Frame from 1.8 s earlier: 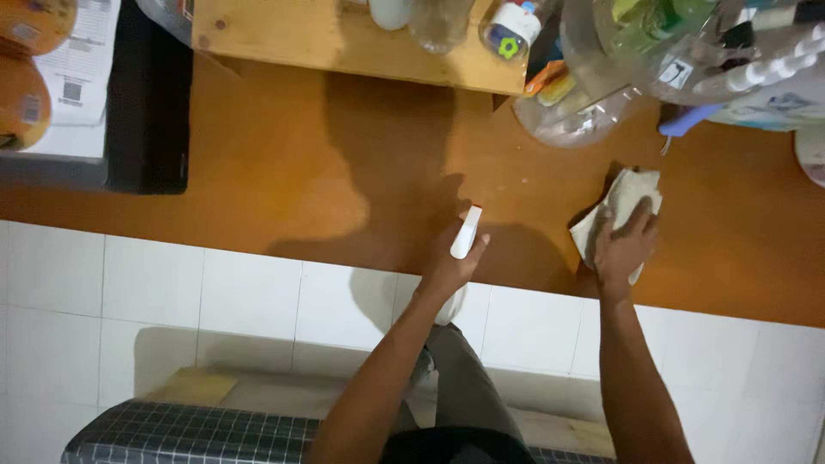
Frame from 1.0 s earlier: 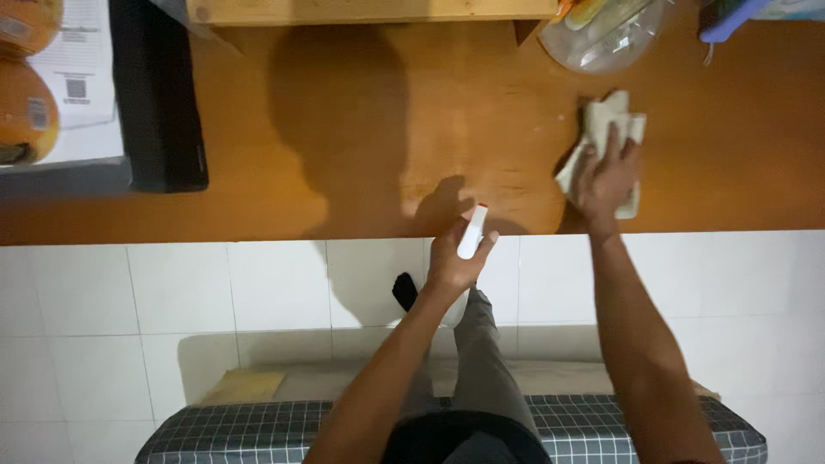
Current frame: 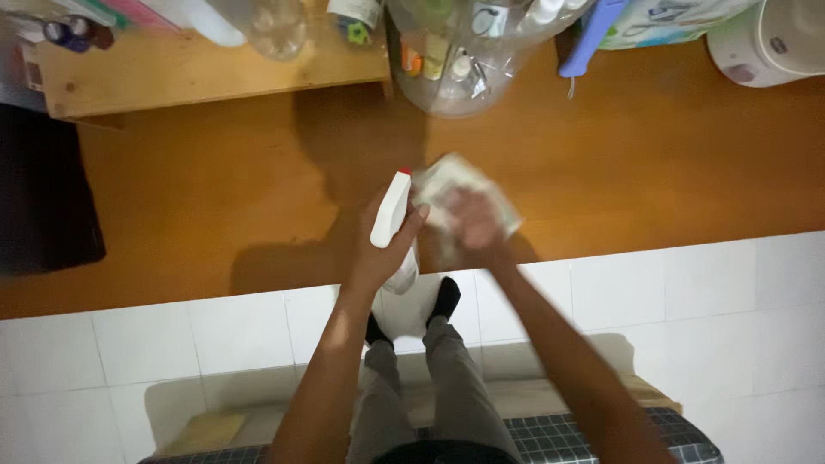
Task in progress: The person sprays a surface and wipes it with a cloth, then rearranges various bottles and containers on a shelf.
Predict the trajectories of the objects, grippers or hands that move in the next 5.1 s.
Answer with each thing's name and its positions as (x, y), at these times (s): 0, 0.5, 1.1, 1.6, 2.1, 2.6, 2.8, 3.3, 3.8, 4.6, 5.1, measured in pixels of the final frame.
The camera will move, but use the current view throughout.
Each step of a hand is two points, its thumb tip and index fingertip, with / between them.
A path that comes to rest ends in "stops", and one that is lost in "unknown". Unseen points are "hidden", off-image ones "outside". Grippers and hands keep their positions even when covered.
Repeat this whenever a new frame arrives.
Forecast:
white spray bottle with red nozzle: (394, 232) (398, 223) (359, 238) (284, 255) (195, 284) (94, 289) (101, 288) (107, 335) (63, 375) (50, 375) (75, 377)
off-white cloth: (464, 204) (469, 178) (496, 163) (441, 169) (352, 186) (259, 201) (305, 151) (244, 192) (170, 196) (181, 244) (198, 257)
left hand: (426, 210)/(417, 195) (425, 195)/(409, 180) (381, 214)/(372, 201) (306, 232)/(300, 230) (213, 258)/(204, 248) (104, 261)/(96, 248) (106, 255)/(97, 241) (113, 306)/(105, 294) (71, 348)/(60, 333) (57, 345)/(42, 328) (88, 344)/(77, 340)
right hand: (448, 205)/(444, 180) (453, 201)/(455, 168) (468, 168)/(483, 138) (414, 181)/(422, 150) (342, 211)/(334, 179) (247, 216)/(223, 185) (275, 161)/(266, 127) (244, 214)/(229, 186) (158, 216)/(131, 192) (178, 276)/(150, 256) (189, 281)/(179, 251)

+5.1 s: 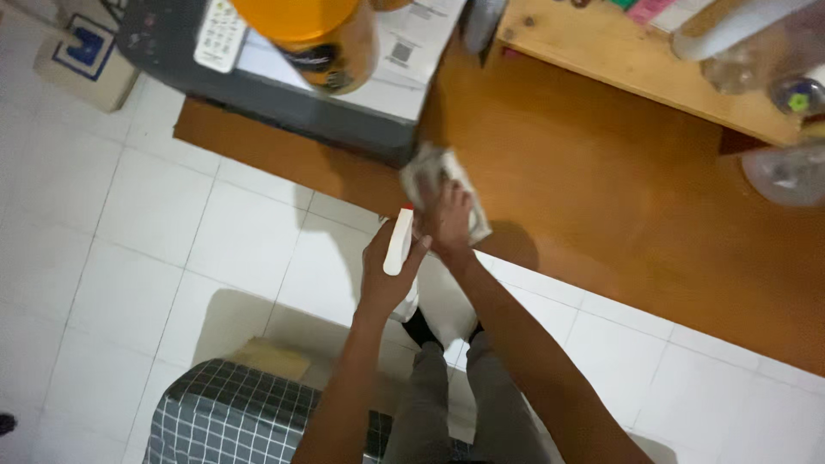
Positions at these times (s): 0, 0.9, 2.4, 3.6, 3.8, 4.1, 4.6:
white spray bottle with red nozzle: (400, 262) (538, 272) (775, 377) (772, 340) (740, 329) (756, 338) (795, 334)
off-white cloth: (446, 196) (703, 286) outside (687, 269) outside outside (780, 298)
left hand: (428, 239)/(413, 230) (576, 265)/(563, 249) (824, 381)/(802, 353) (795, 341)/(804, 315) (772, 331)/(766, 307) (787, 340)/(785, 317) outside
right hand: (424, 213)/(433, 183) (679, 283)/(703, 267) outside (659, 288)/(677, 265) (797, 297)/(824, 281) outside (752, 308)/(767, 285)

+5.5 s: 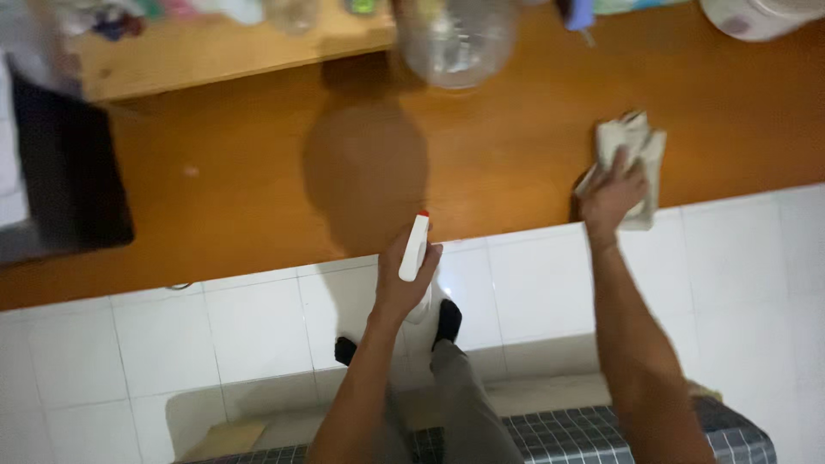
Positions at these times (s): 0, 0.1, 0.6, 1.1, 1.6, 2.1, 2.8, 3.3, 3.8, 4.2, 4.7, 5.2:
white spray bottle with red nozzle: (415, 264) (387, 269) (280, 295) (196, 288) (157, 292) (142, 324) (145, 364) (149, 347) (119, 319) (48, 248) (114, 199) (339, 154)
off-white cloth: (625, 170) (538, 178) (499, 186) (324, 184) (331, 148) (273, 159) (229, 231) (224, 241) stops
small clear packet with blue and pink items: hidden hidden hidden hidden hidden hidden (179, 185) (164, 187) (185, 181) (80, 108) (298, 87) (509, 80)
left hand: (438, 247)/(430, 227) (409, 250)/(401, 241) (301, 276)/(294, 267) (215, 264)/(205, 252) (172, 266)/(161, 250) (152, 299)/(141, 282) (153, 338)/(145, 328) (157, 325)/(145, 312) (133, 297)/(116, 277) (58, 215)/(52, 195) (142, 173)/(133, 142) (368, 130)/(357, 103)
right hand: (599, 169)/(623, 150) (518, 186)/(531, 158) (468, 208)/(477, 180) (294, 213)/(287, 183) (304, 146)/(297, 113) (267, 175)/(246, 150) (237, 254)/(203, 239) (182, 193)/(151, 169) (199, 184)/(201, 185) (107, 130)/(106, 127) (308, 125)/(310, 125) (491, 114)/(488, 117)

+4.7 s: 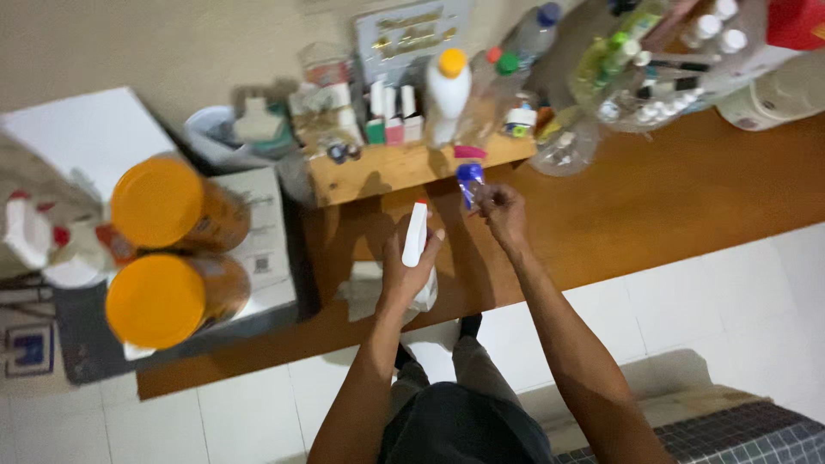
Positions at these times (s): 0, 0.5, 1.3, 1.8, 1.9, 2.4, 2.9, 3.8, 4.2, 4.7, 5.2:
white spray bottle with red nozzle: (416, 251) (534, 217) (605, 189) (611, 188) (609, 186) (589, 200) (448, 255) (352, 302) (362, 339) (358, 350) (298, 361)
off-white cloth: (380, 289) (380, 289) (380, 289) (380, 289) (380, 289) (380, 289) (380, 289) (402, 201) (433, 253) (426, 257) (378, 287)
small clear packet with blue and pink items: (470, 174) (597, 161) (589, 137) hidden hidden hidden hidden hidden hidden hidden hidden
left hand: (442, 234)/(429, 215) (555, 201)/(543, 185) (625, 176)/(613, 160) (632, 179)/(616, 166) (629, 176)/(614, 164) (608, 185)/(592, 170) (460, 235)/(450, 228) (367, 282)/(358, 280) (373, 322)/(361, 312) (365, 322)/(355, 320) (303, 333)/(292, 332)
right hand: (478, 198)/(478, 198) (585, 184)/(583, 186) (593, 141)/(590, 137) (586, 118)/(581, 119) (584, 117)/(578, 119) (628, 138)/(619, 144) (455, 218)/(447, 212) (378, 200)/(375, 177) (423, 267)/(415, 245) (419, 267)/(417, 245) (373, 298)/(367, 274)

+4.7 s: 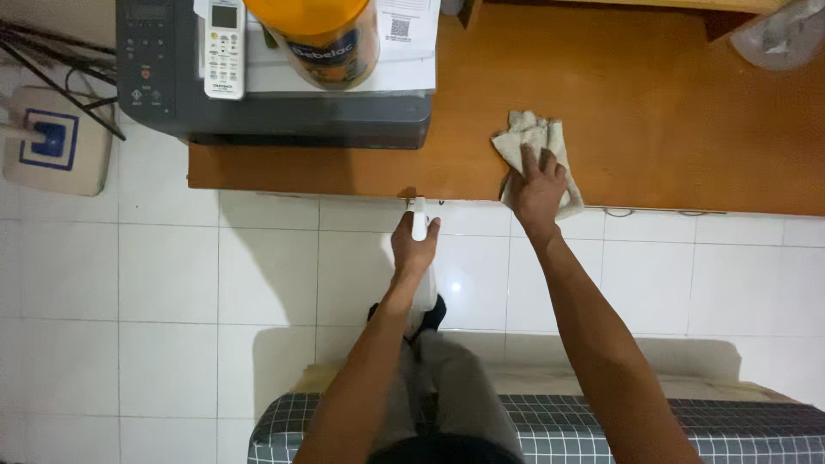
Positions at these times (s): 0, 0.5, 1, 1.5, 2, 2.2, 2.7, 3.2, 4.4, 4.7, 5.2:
white spray bottle with red nozzle: (420, 250) (353, 244) (285, 249) (236, 245) (349, 254) (389, 261) (442, 247) (469, 186) (811, 116) outside outside
off-white cloth: (536, 162) (474, 182) (328, 182) (277, 183) (414, 184) (425, 192) (496, 174) (604, 146) (809, 140) (817, 144) (817, 144)
left hand: (437, 221)/(424, 217) (366, 214)/(353, 211) (298, 231)/(283, 218) (253, 230)/(247, 215) (371, 242)/(363, 225) (414, 250)/(406, 233) (471, 232)/(459, 215) (495, 171)/(482, 150) outside/(822, 88) outside outside
right hand: (516, 175)/(525, 146) (455, 196)/(459, 164) (318, 206)/(302, 175) (272, 207)/(244, 183) (410, 207)/(389, 183) (432, 224)/(403, 200) (470, 185)/(480, 158) (574, 146)/(599, 121) (802, 139)/outside outside outside

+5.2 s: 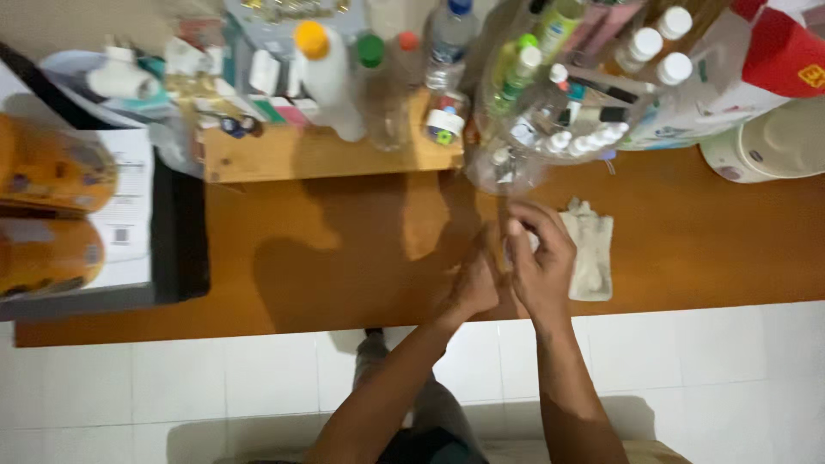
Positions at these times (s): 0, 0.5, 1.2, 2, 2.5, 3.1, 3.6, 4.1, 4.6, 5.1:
white bottle with yellow cap: (329, 80) (297, 74) (198, 200) (156, 289) (185, 290) stops
clear bottle with green cap: (380, 93) (363, 91) (276, 196) (211, 275) (236, 268) stops
small clear bottle with red cap: (407, 61) (407, 61) (407, 61) (407, 61) (407, 61) (385, 98) (363, 132) (298, 303) (261, 326) (241, 323)
clear water bottle with blue cap: (450, 43) (450, 43) (450, 43) (450, 43) (450, 43) (463, 44) (420, 67) (328, 266) (270, 314) (267, 294)
left hand: (517, 264)/(508, 230) (334, 65)/(276, 13) (221, 206)/(184, 171) (169, 291)/(139, 261) (321, 196)/(315, 170) (425, 73)/(427, 56) (372, 137)/(369, 129) (300, 294)/(300, 295) (269, 323)/(267, 311) (364, 265)/(360, 248)
right hand: (515, 220)/(514, 207) (348, 82)/(364, 44) (276, 188)/(279, 174) (199, 287)/(193, 263) (363, 174)/(374, 146) (477, 31)/(482, 3) (432, 68)/(431, 32) (342, 260)/(335, 242) (285, 313)/(274, 297) (425, 163)/(453, 127)

